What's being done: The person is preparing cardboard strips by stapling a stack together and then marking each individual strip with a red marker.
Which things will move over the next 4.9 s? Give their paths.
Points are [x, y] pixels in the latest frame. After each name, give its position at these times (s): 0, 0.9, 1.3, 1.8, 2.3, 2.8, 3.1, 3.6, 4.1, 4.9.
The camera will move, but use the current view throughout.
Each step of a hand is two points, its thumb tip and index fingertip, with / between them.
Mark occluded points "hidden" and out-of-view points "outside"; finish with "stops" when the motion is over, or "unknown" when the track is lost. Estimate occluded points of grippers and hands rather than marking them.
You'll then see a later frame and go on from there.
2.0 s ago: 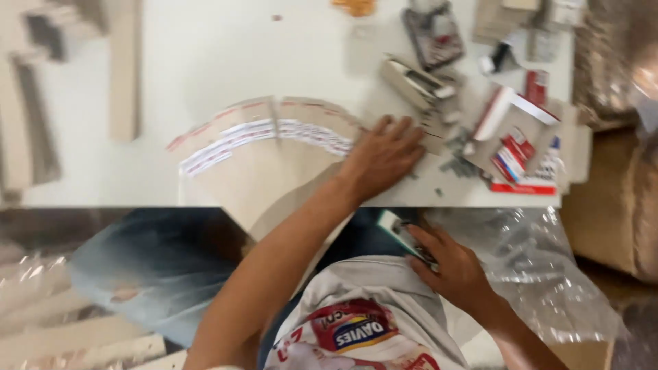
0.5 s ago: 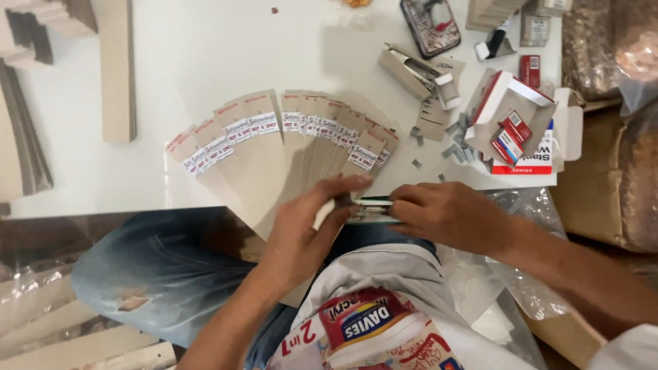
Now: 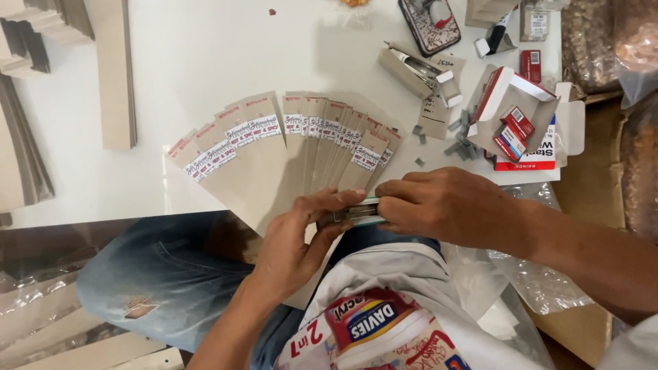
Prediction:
green and white stapler: [360, 213] [359, 210] [359, 211] [358, 238] [323, 189] [202, 87] [172, 101] [190, 112] [203, 104] [186, 116]
bunch of red-printed labeled cardboard strips: [288, 166] [288, 166] [288, 166] [288, 166] [288, 166] [283, 186] [288, 194] stops
left hand: [349, 224]/[346, 202] [347, 225]/[363, 216] [345, 220]/[355, 213] [342, 269]/[346, 268] [218, 224]/[189, 215] [254, 207]/[256, 200] [256, 213]/[263, 206] [261, 210]/[256, 200] [246, 219]/[264, 231] [246, 219]/[257, 241]
right hand: [388, 222]/[378, 212] [376, 221]/[384, 215] [374, 224]/[377, 211] [376, 226]/[370, 236] [322, 158]/[301, 174] [175, 52]/[193, 69] [129, 70]/[181, 92] [156, 80]/[199, 103] [170, 75]/[207, 101] [145, 89]/[191, 107]

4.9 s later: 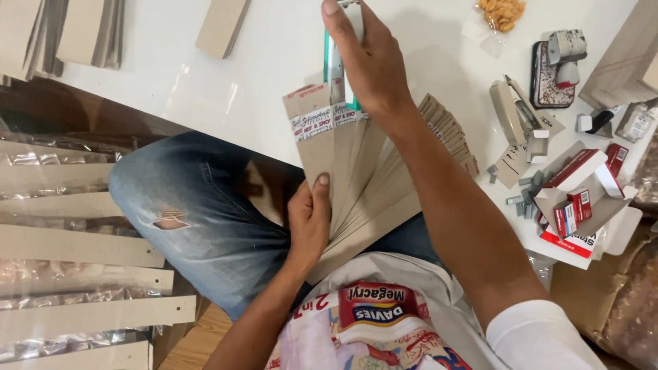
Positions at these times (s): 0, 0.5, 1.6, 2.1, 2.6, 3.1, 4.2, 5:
green and white stapler: [341, 57] [322, 63] [329, 59] [421, 40] [422, 32] [418, 38] [417, 42] [437, 41]
bunch of red-printed labeled cardboard strips: [360, 177] [360, 178] [372, 176] [402, 160] [354, 61] [319, 72] outside [266, 17]
left hand: [323, 181]/[320, 206] [335, 180]/[337, 175] [330, 182]/[329, 207] [370, 239]/[358, 197] [275, 135]/[279, 115] [283, 119]/[275, 92] [286, 41]/[265, 19] [194, 48]/[187, 34]
right hand: [331, 11]/[345, 49] [306, 13]/[338, 57] [319, 11]/[321, 47] [406, 53]/[419, 23] [411, 45]/[436, 23] [407, 45]/[429, 23] [411, 48]/[431, 17] [407, 42]/[437, 8]

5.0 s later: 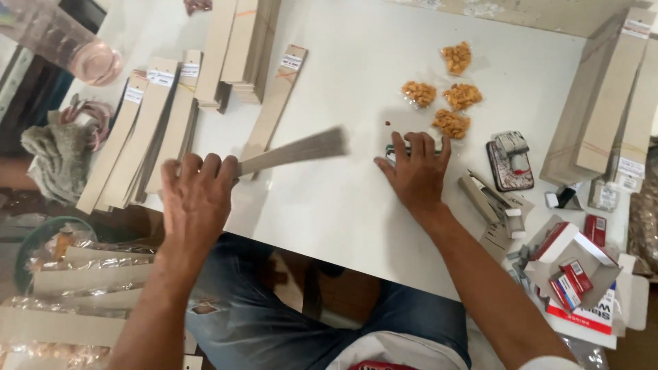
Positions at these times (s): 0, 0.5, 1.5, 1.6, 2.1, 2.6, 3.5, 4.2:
green and white stapler: [406, 153] [417, 161] stops
bunch of red-printed labeled cardboard strips: [278, 156] [259, 122] outside outside outside outside outside outside
left hand: [231, 181]/[226, 174] [249, 188]/[214, 155] [211, 14]/outside [240, 10]/outside [268, 37]/outside [232, 22]/[214, 14] [229, 29]/[197, 13] [229, 24]/[197, 13]
right hand: [379, 159]/[395, 137] [288, 192]/[301, 172] [317, 215]/[331, 180] [318, 215]/[331, 179] [318, 208]/[331, 177] [318, 206]/[330, 178] [316, 208]/[327, 177] [200, 44]/[228, 9]

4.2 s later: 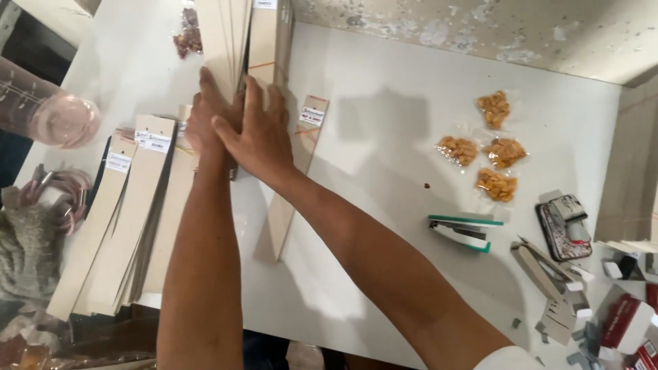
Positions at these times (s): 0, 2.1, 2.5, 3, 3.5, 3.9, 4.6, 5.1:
bunch of red-printed labeled cardboard strips: [221, 57] [258, 168] [258, 168] hidden hidden hidden hidden hidden
bundle of white-labeled cardboard strips: hidden outside outside outside outside [354, 356] [363, 327] [358, 345]
rubber band: hidden hidden hidden [389, 363] [485, 270] [515, 273] stops
left hand: [243, 85]/[200, 70] [396, 369]/[401, 318] outside outside outside [391, 348]/[438, 322] [411, 329]/[410, 291] [361, 355]/[359, 320]
right hand: [214, 119]/[247, 74] outside outside outside [492, 300]/[493, 295] [536, 303]/[533, 279] [440, 329]/[454, 284] [437, 336]/[446, 284]

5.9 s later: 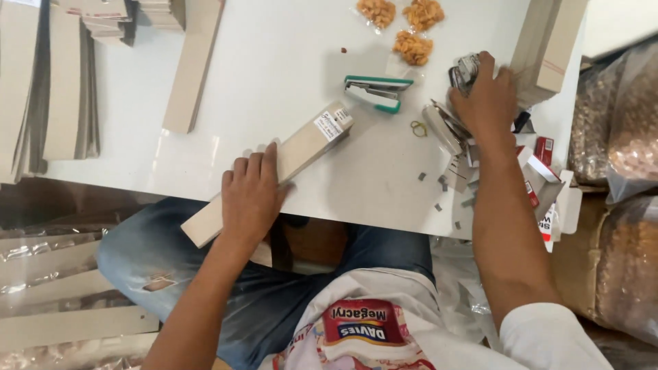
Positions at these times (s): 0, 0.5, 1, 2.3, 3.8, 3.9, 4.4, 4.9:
bundle of white-labeled cardboard strips: [269, 173] [256, 152] [256, 168] [276, 188] [268, 192] [273, 186] [275, 190] [285, 180]
metal ink pad tin: [465, 80] [365, 143] [361, 178] stops
gray stamp with red handle: [472, 69] [377, 144] [418, 132] [368, 179] [360, 146] [378, 167] [343, 141] [354, 151]
single labeled cardboard strip: hidden hidden hidden hidden hidden [280, 179] [259, 155] hidden
left hand: [294, 187]/[271, 145] [287, 153]/[257, 128] [284, 173]/[258, 151] [299, 194]/[276, 163] [294, 195]/[277, 165] [294, 190]/[274, 160] [298, 192]/[281, 163] [291, 172]/[268, 139]
right hand: [453, 87]/[482, 54] [364, 158]/[377, 121] [406, 146]/[410, 116] [351, 175]/[358, 173] [339, 143]/[348, 141] [355, 163]/[364, 162] [323, 137]/[332, 137] [330, 146]/[337, 147]

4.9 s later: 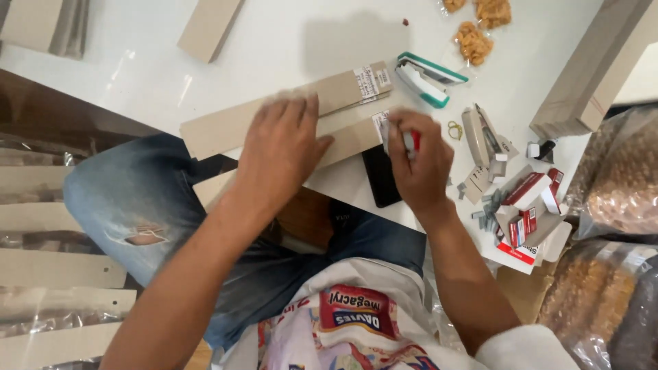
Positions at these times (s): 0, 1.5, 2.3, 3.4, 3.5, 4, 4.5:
bundle of white-labeled cardboard strips: [319, 150] [300, 156] [299, 158] [317, 147] [317, 147] [317, 147] [301, 154]
gray stamp with red handle: [403, 139] [393, 121] [410, 143] [403, 134] [392, 117] [405, 155] [409, 168]
left hand: [326, 142]/[314, 98] [325, 167]/[318, 126] [325, 166]/[319, 129] [318, 132]/[305, 81] [322, 155]/[311, 108] [318, 140]/[307, 85] [322, 162]/[314, 122]
right hand: [390, 126]/[398, 131] [383, 110]/[393, 115] [394, 132]/[406, 135] [387, 121]/[396, 125] [384, 106]/[393, 110] [393, 145]/[401, 148] [395, 158]/[404, 163]

